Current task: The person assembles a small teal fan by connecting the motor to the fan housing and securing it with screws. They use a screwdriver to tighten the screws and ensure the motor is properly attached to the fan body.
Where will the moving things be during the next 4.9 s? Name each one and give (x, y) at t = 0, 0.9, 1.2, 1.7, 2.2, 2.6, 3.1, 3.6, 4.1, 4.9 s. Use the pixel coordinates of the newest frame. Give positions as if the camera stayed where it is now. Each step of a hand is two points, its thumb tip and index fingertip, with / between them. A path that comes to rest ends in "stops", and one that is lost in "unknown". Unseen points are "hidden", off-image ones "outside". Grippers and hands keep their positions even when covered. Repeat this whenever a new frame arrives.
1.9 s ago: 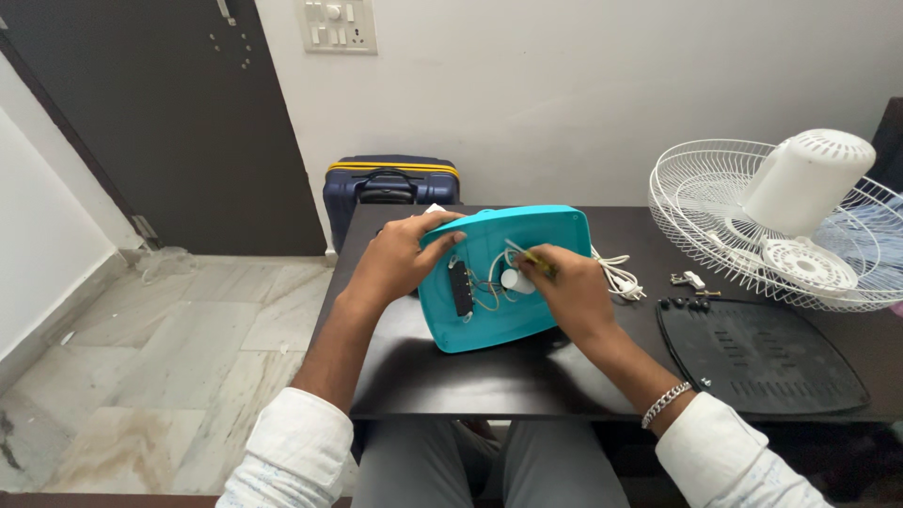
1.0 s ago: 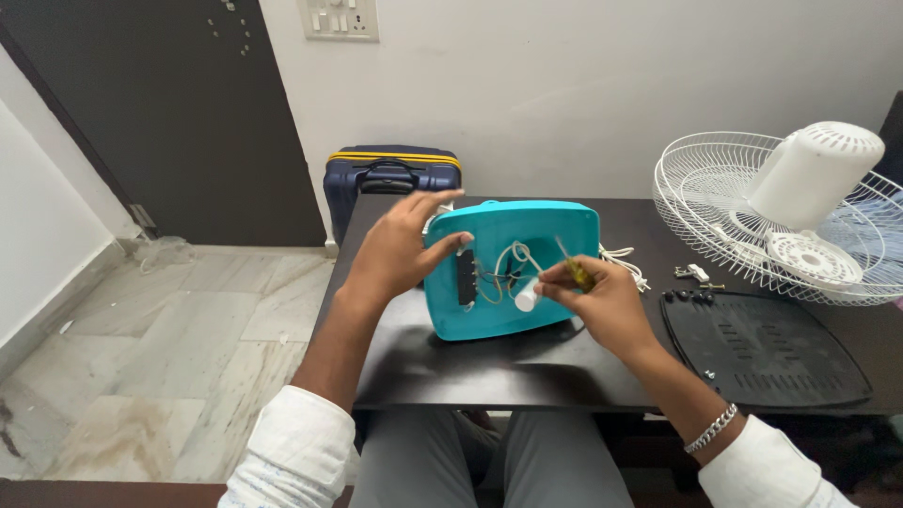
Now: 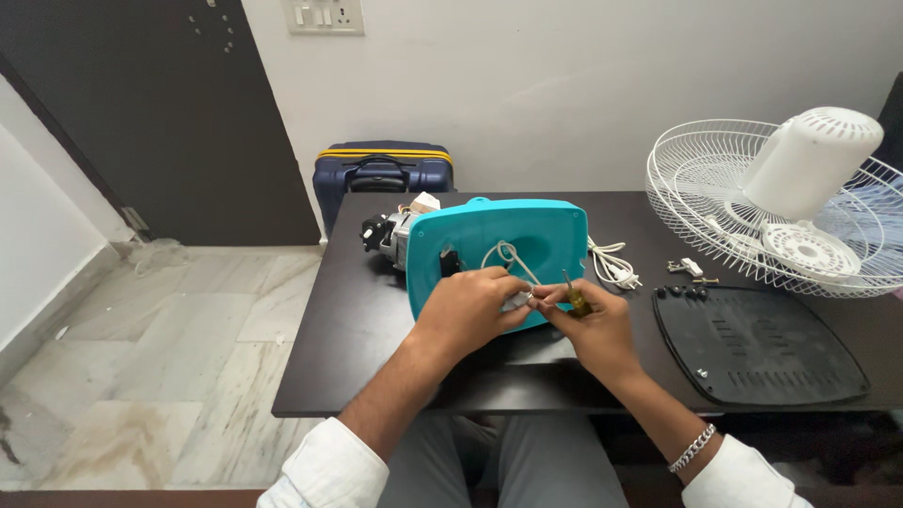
yellow screwdriver: (576, 298) (571, 293) (647, 300) (739, 348) (735, 333) (604, 304) (548, 265) (573, 288) (553, 296) (581, 331)
white cylindrical capacitor: (518, 299) (521, 292) (518, 298) (514, 308) (509, 319) (509, 319) (509, 319) (509, 319) (509, 319) (563, 340)
black push-button switch block: (450, 264) (450, 264) (450, 264) (450, 264) (450, 264) (450, 264) (445, 272) (458, 288) (490, 312) (512, 328)
left hand: (527, 309)/(523, 293) (526, 309)/(526, 293) (524, 316)/(527, 306) (527, 327)/(538, 308) (478, 284)/(467, 267) (462, 321)/(426, 246) (465, 296)/(437, 289) (457, 320)/(445, 311) (488, 338)/(475, 328) (513, 355)/(488, 321)
right hand: (542, 304)/(545, 302) (538, 306)/(547, 308) (613, 312)/(623, 314) (706, 367)/(716, 369) (696, 343)/(706, 348) (584, 300)/(573, 292) (513, 273)/(522, 250) (544, 296)/(535, 309) (522, 319)/(534, 285) (559, 361)/(560, 315)

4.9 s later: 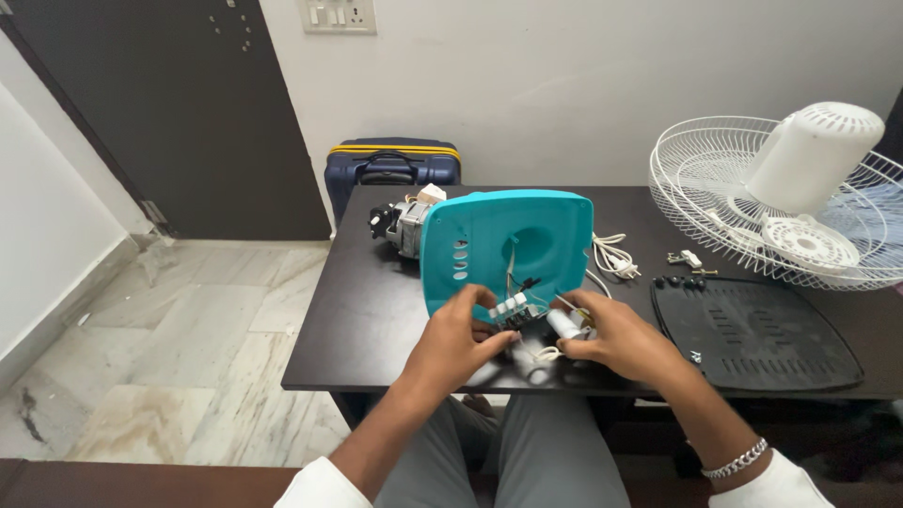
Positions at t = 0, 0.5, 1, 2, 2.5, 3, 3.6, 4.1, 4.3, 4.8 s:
teal fan base housing: (506, 254) (506, 254) (494, 259) (431, 258) (431, 250) stops
yellow screwdriver: (580, 316) (613, 276) (608, 282) (628, 329) (644, 314) stops
black base cover plate: (755, 333) (755, 333) (755, 333) (755, 333) (744, 326) (754, 335) (845, 364) (865, 337) (872, 339) (827, 329)
white cylindrical capacitor: (563, 325) (471, 343) stops
black push-button switch block: (514, 312) (406, 354) stops
left hand: (513, 337)/(490, 305) (474, 291)/(453, 278) (424, 303)/(419, 288) (366, 260)/(343, 220) (606, 291)/(606, 270) (638, 316)/(639, 292) (644, 321)/(646, 299) (639, 323)/(642, 301) stops
right hand: (559, 346)/(561, 302) (574, 289)/(590, 273) (577, 289)/(586, 279) (620, 310)/(632, 289) (799, 357)/(873, 371) (815, 373)/(846, 379) outside outside outside (874, 368)/(888, 346)

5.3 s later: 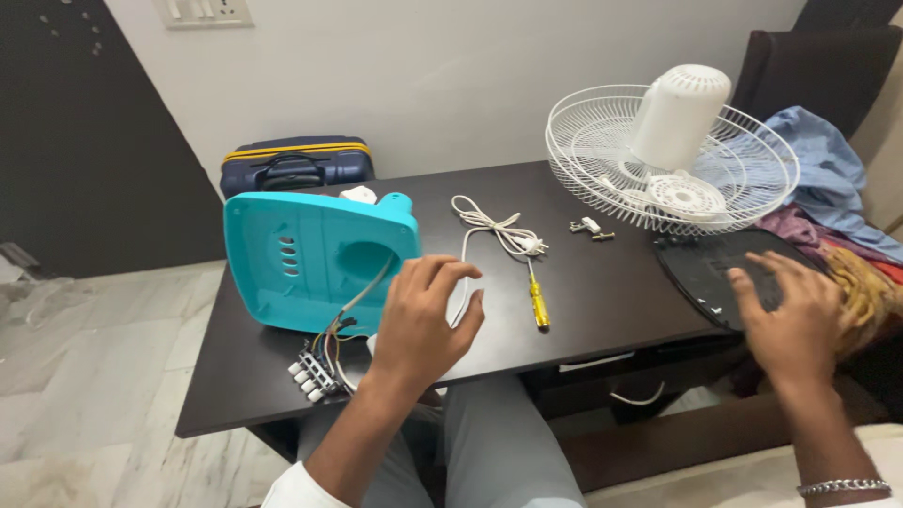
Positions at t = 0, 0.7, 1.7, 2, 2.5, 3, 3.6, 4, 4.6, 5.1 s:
teal fan base housing: (322, 262) (322, 262) (321, 263) (321, 255) (301, 240) (296, 238) (278, 227) (247, 228) (266, 232) (281, 229)
yellow screwdriver: (538, 301) (538, 301) (538, 301) (538, 301) (538, 301) (538, 301) (621, 308) (595, 286) stops
white power cord bundle: (499, 229) (499, 229) (499, 229) (499, 229) (499, 229) (499, 229) (499, 229) (499, 229) (499, 229) (509, 262)
left hand: (481, 295)/(474, 276) (273, 255)/(212, 233) (255, 203)/(288, 223) (265, 190)/(287, 200) (316, 253)/(265, 203) (333, 309)/(317, 279) (290, 312)/(277, 276) (268, 263)/(194, 233) (415, 288)/(382, 240) (416, 302)/(397, 251)
right hand: (734, 276)/(751, 264) (526, 257)/(537, 227) (574, 265)/(561, 250) (514, 269)/(513, 256) (455, 301)/(449, 273) (466, 307)/(467, 269) (607, 290)/(601, 266) (471, 226)/(485, 197) (441, 223)/(460, 205) (483, 241)/(504, 238)

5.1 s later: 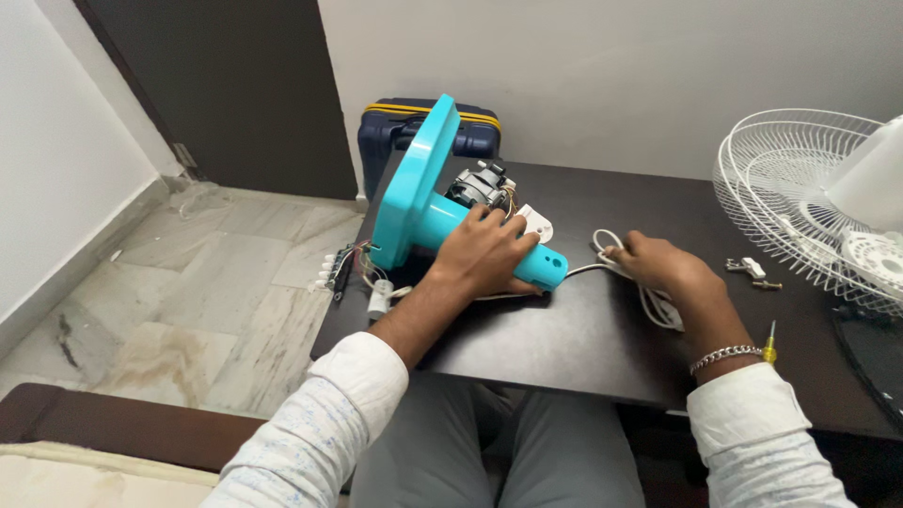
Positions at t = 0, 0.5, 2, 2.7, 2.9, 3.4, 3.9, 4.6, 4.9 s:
teal fan base housing: (418, 190) (435, 179) (439, 180) (442, 174) (443, 167) (439, 161) (428, 162) stops
metal fan motor with white bracket: (481, 188) (481, 188) (481, 188) (506, 181) (503, 181) (512, 184) (605, 213) (616, 247) (600, 256)
white power cord bundle: (639, 278) (635, 283) (339, 292) (391, 289) stops
left hand: (535, 296)/(529, 240) (535, 298)/(536, 240) (354, 241)/(282, 230) (440, 242)/(384, 186) (452, 219)/(406, 164) (435, 204)/(413, 184) (421, 194)/(398, 176) (429, 192)/(368, 146) (512, 213)/(507, 193)
right hand: (609, 248)/(630, 249) (612, 273)/(638, 252) (546, 204)/(554, 194) (518, 221)/(504, 160) (515, 229)/(493, 161) (513, 216)/(508, 162) (574, 219)/(613, 185) (576, 247)/(634, 224) (571, 228)/(610, 202)

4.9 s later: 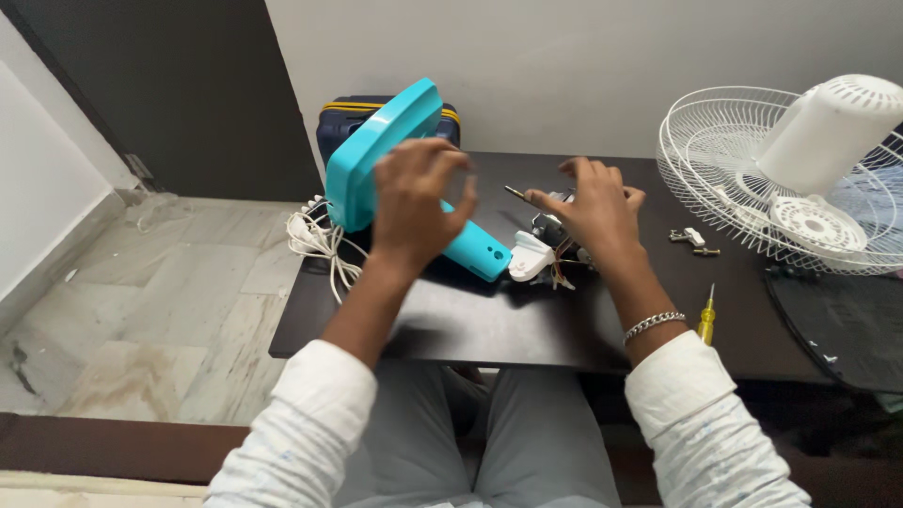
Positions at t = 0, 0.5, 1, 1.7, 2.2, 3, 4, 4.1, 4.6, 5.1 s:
teal fan base housing: (372, 155) (372, 155) (372, 155) (372, 155) (372, 155) (372, 155) (372, 155) (372, 155) (372, 155) (387, 142)
metal fan motor with white bracket: (556, 226) (559, 214) (559, 214) (559, 214) (559, 214) (566, 209) (568, 210) (569, 211) (572, 210) (573, 219)
left hand: (468, 186)/(462, 167) (501, 194)/(494, 191) (496, 198)/(491, 193) (494, 198)/(490, 195) (494, 198)/(489, 194) (488, 205)/(480, 198) (518, 203)/(488, 202) (523, 210)/(495, 206) (518, 220)/(491, 215) (489, 268)/(493, 214)
right hand: (527, 201)/(563, 175) (530, 196)/(544, 193) (533, 200)/(544, 204) (536, 201)/(546, 205) (537, 201)/(546, 205) (558, 209)/(577, 188) (564, 234)/(595, 201) (564, 235)/(596, 203) (570, 205)/(602, 172) (584, 196)/(590, 191)

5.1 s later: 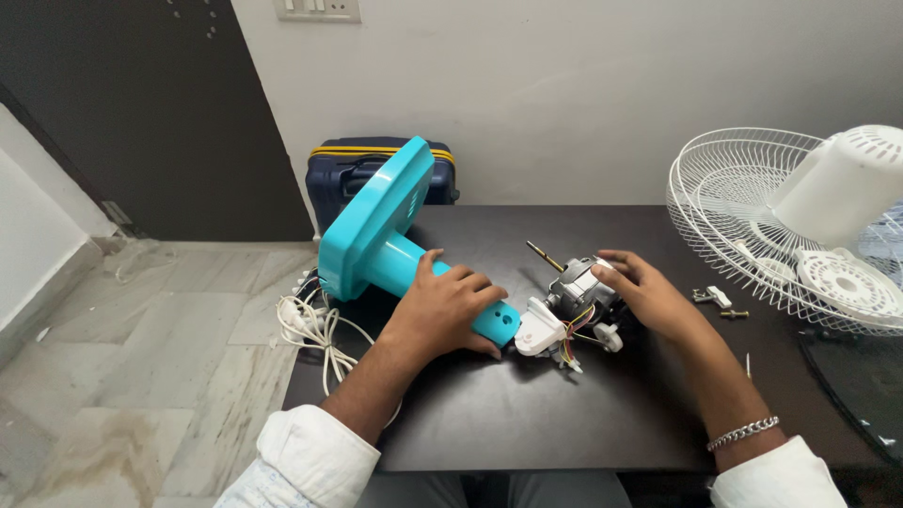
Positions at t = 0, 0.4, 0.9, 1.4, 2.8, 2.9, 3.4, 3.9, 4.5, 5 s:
teal fan base housing: (374, 226) (364, 224) (363, 225) (346, 222) (354, 212) (352, 211) (373, 209) (378, 215) (385, 216) (371, 216)
metal fan motor with white bracket: (583, 289) (592, 292) (600, 285) (623, 262) (644, 253) (643, 252) (626, 279) (622, 282) (622, 271) (622, 271)
left hand: (496, 359)/(498, 297) (500, 339)/(496, 286) (506, 333)/(496, 282) (515, 287)/(494, 234) (538, 291)/(509, 232) (537, 291)/(508, 232) (516, 326)/(505, 272) (508, 346)/(502, 288) (490, 351)/(508, 298) (499, 314)/(510, 278)
right hand: (596, 267)/(598, 255) (589, 294)/(597, 275) (592, 290)/(602, 259) (616, 266)/(623, 235) (629, 277)/(669, 219) (630, 275)/(668, 218) (625, 284)/(628, 249) (619, 284)/(649, 241) (612, 271)/(654, 237) (547, 330)/(539, 314)

